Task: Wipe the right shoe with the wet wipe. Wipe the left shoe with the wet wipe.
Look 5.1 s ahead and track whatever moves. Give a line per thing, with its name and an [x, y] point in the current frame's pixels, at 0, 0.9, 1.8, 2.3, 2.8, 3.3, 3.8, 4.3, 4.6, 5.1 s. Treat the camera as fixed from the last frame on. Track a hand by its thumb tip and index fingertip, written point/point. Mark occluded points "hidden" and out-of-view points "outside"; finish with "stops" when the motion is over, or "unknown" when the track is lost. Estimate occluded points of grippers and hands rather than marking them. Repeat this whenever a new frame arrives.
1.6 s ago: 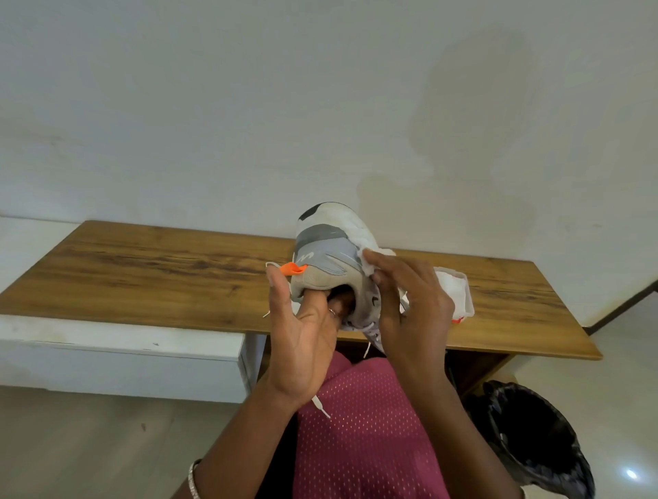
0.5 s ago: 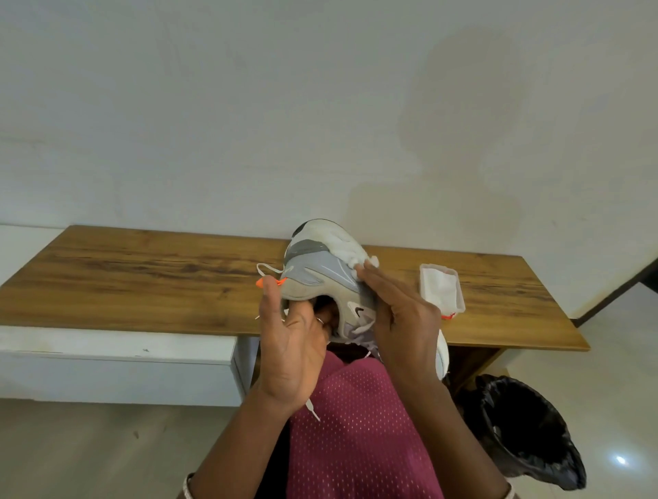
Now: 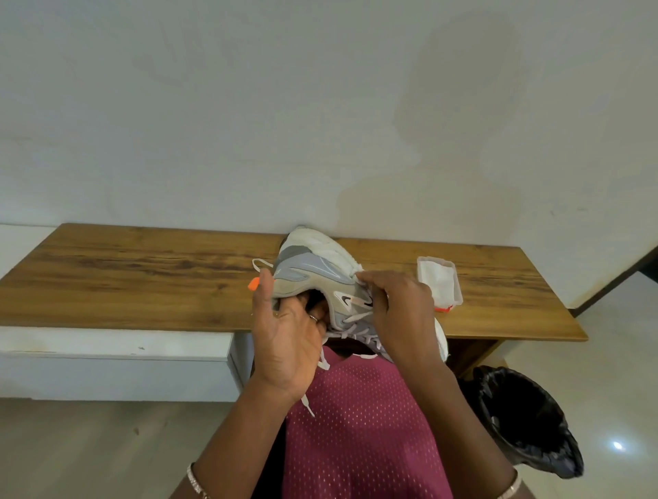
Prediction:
grey and white sneaker: [334, 288] [342, 286] [376, 267] [375, 263] [362, 274] [359, 274] [367, 266] [369, 261] [359, 261] [358, 263]
white wet wipe: [360, 276] [359, 300] hidden hidden hidden [382, 273] [392, 266] [395, 264] [383, 265] [394, 280]
left hand: [274, 271]/[323, 261] [253, 257]/[310, 250] [280, 290]/[307, 281] unknown
right hand: [372, 285]/[357, 271] [378, 319]/[366, 301] [366, 276]/[386, 292] [371, 273]/[380, 281] [364, 267]/[374, 279] [364, 276]/[370, 277] [381, 262]/[386, 276] [383, 261]/[389, 271] [369, 262]/[375, 275] [380, 264]/[386, 272]

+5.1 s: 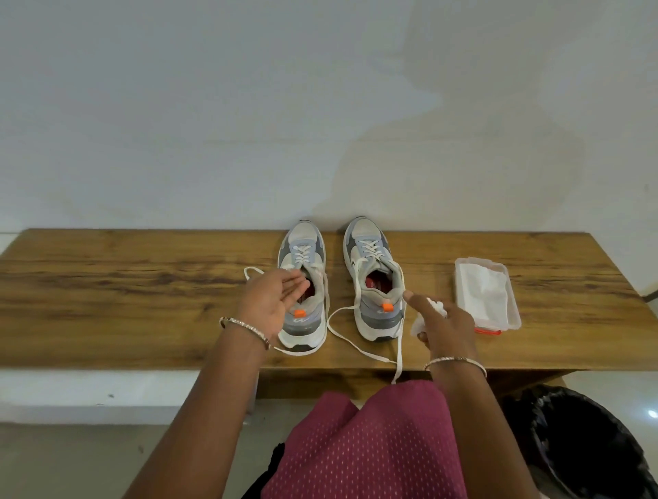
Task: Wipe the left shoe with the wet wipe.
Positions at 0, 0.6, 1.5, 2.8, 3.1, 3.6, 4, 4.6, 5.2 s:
grey and white sneaker: [302, 286] [304, 285] [324, 299] [419, 359] [416, 354] [392, 343] [384, 338] [364, 348] [374, 348]
white wet wipe: [429, 314] [394, 321] [405, 356] [442, 429] [394, 468] [367, 478] [368, 467] outside outside
left hand: [296, 275]/[301, 275] [310, 252]/[312, 262] [293, 311]/[322, 299] [361, 436]/[429, 410] [342, 430]/[412, 404] [321, 413]/[386, 389] [314, 403]/[383, 375] [299, 387]/[355, 354] [319, 394]/[378, 370]
right hand: [409, 292]/[416, 300] [398, 333]/[390, 325] [407, 355]/[414, 333] [446, 490]/[452, 453] outside outside outside/[371, 497] outside outside/[410, 494]

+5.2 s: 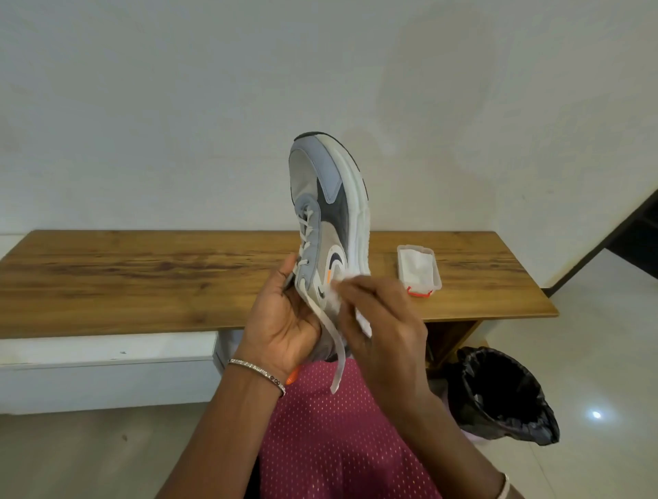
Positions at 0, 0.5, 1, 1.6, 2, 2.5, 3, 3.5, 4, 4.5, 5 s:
grey and white sneaker: [331, 245] [326, 254] [348, 266] [343, 267] [354, 270] [348, 266] [337, 265] [334, 263] [337, 264] [340, 265] [336, 257]
white wet wipe: [337, 283] [357, 299] [381, 198] [362, 290] [380, 225] [372, 240] [357, 280] [360, 272] [363, 240] [371, 188] [359, 246]
left hand: [303, 256]/[333, 254] [298, 255]/[323, 253] [317, 265]/[342, 263] [316, 268]/[340, 267] [327, 272]/[352, 272] [323, 271]/[348, 268] [310, 267]/[335, 264] [310, 267]/[334, 262] [309, 269]/[334, 264] [312, 274]/[339, 273] [311, 265]/[338, 261]
right hand: [345, 296]/[345, 283] [366, 308]/[363, 295] [399, 202]/[399, 193] [365, 294]/[367, 286] [395, 223]/[394, 217] [385, 235]/[386, 230] [365, 282]/[366, 273] [370, 274]/[372, 267] [376, 243]/[376, 233] [390, 191]/[387, 183] [372, 247]/[371, 240]

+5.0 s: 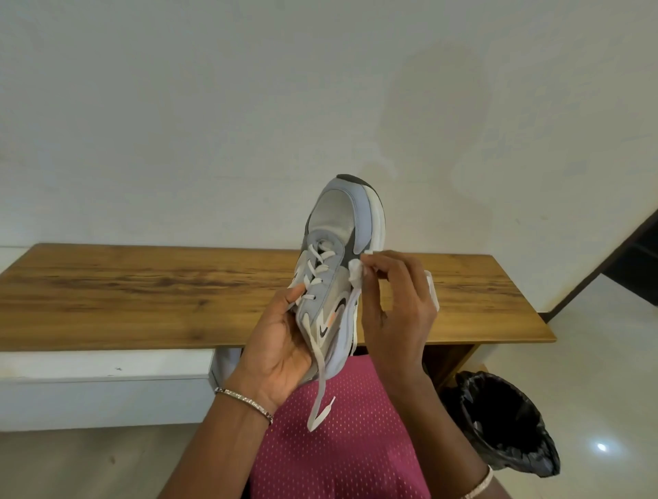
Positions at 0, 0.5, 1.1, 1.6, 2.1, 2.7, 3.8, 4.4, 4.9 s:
grey and white sneaker: [334, 278] [329, 275] [329, 269] [322, 271] [324, 278] [323, 281] [324, 279] [315, 272] [315, 276]
white wet wipe: [357, 269] [330, 276] [344, 253] [335, 272] [348, 287] [357, 263] [363, 223] [330, 263] [350, 229]
left hand: [310, 285]/[336, 282] [307, 284]/[332, 282] [305, 279]/[330, 274] [294, 285]/[319, 281] [298, 285]/[322, 280] [304, 288]/[327, 286] [309, 295]/[326, 287] [307, 294]/[315, 281] [313, 292]/[323, 277]
right hand: [369, 269]/[368, 262] [347, 275]/[347, 266] [357, 251]/[353, 245] [350, 269]/[348, 257] [356, 284]/[356, 278] [366, 277]/[368, 272] [379, 243]/[378, 237] [352, 274]/[346, 264] [369, 243]/[367, 233]

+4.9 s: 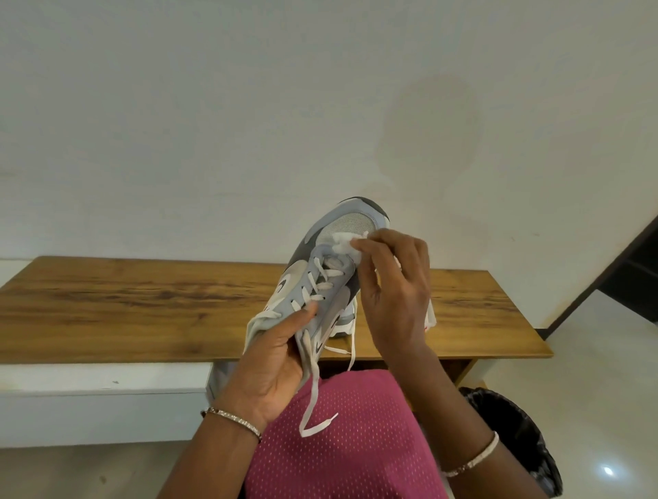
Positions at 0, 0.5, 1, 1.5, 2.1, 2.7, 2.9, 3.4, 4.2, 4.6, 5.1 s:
grey and white sneaker: [314, 288] [308, 295] [305, 299] [301, 299] [297, 304] [286, 311] [290, 310] [285, 312] [294, 314] stops
white wet wipe: [347, 244] [367, 226] [370, 255] [392, 229] [380, 248] [366, 252] [398, 259] [367, 250] [384, 250] [363, 257] [326, 285]
left hand: [312, 303]/[322, 289] [323, 308]/[330, 295] [323, 313]/[333, 308] [324, 316]/[327, 306] [327, 321]/[324, 306] [335, 326]/[325, 300] [316, 311]/[331, 322] [324, 309]/[316, 294] [328, 316]/[321, 301] [324, 326]/[320, 301] [319, 317]/[324, 297]
right hand: [365, 258]/[364, 247] [398, 227]/[389, 220] [389, 261]/[386, 254] [406, 246]/[404, 236] [402, 255]/[394, 246] [379, 263]/[378, 249] [405, 271]/[407, 259] [378, 267]/[378, 248] [393, 269]/[385, 250] [384, 274]/[377, 259] [340, 293]/[336, 279]

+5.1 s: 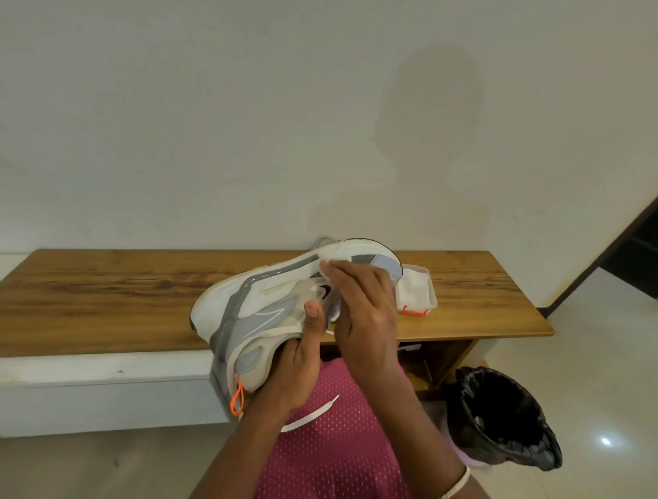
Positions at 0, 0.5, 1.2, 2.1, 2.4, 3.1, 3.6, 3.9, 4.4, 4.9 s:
grey and white sneaker: [288, 302] [292, 298] [295, 298] [297, 303] [297, 300] [301, 302] [301, 304] [299, 303] [296, 303] [293, 306]
white wet wipe: [323, 270] [331, 277] [329, 288] [355, 272] [304, 309] [368, 261] [356, 276] [307, 315] [316, 308] [347, 276]
left hand: [316, 302]/[322, 282] [308, 292]/[328, 286] [293, 292]/[337, 289] [295, 288]/[317, 284] [292, 292]/[324, 293] [296, 287]/[315, 284] [298, 292]/[317, 287] [288, 300]/[330, 301] [290, 297]/[319, 288] [289, 322]/[320, 295]
right hand: [338, 278]/[334, 264] [339, 297]/[331, 282] [342, 302]/[337, 287] [368, 280]/[361, 270] [324, 316]/[305, 296] [372, 276]/[375, 259] [375, 280]/[368, 273] [329, 319]/[313, 308] [337, 316]/[321, 305] [359, 284]/[346, 268]

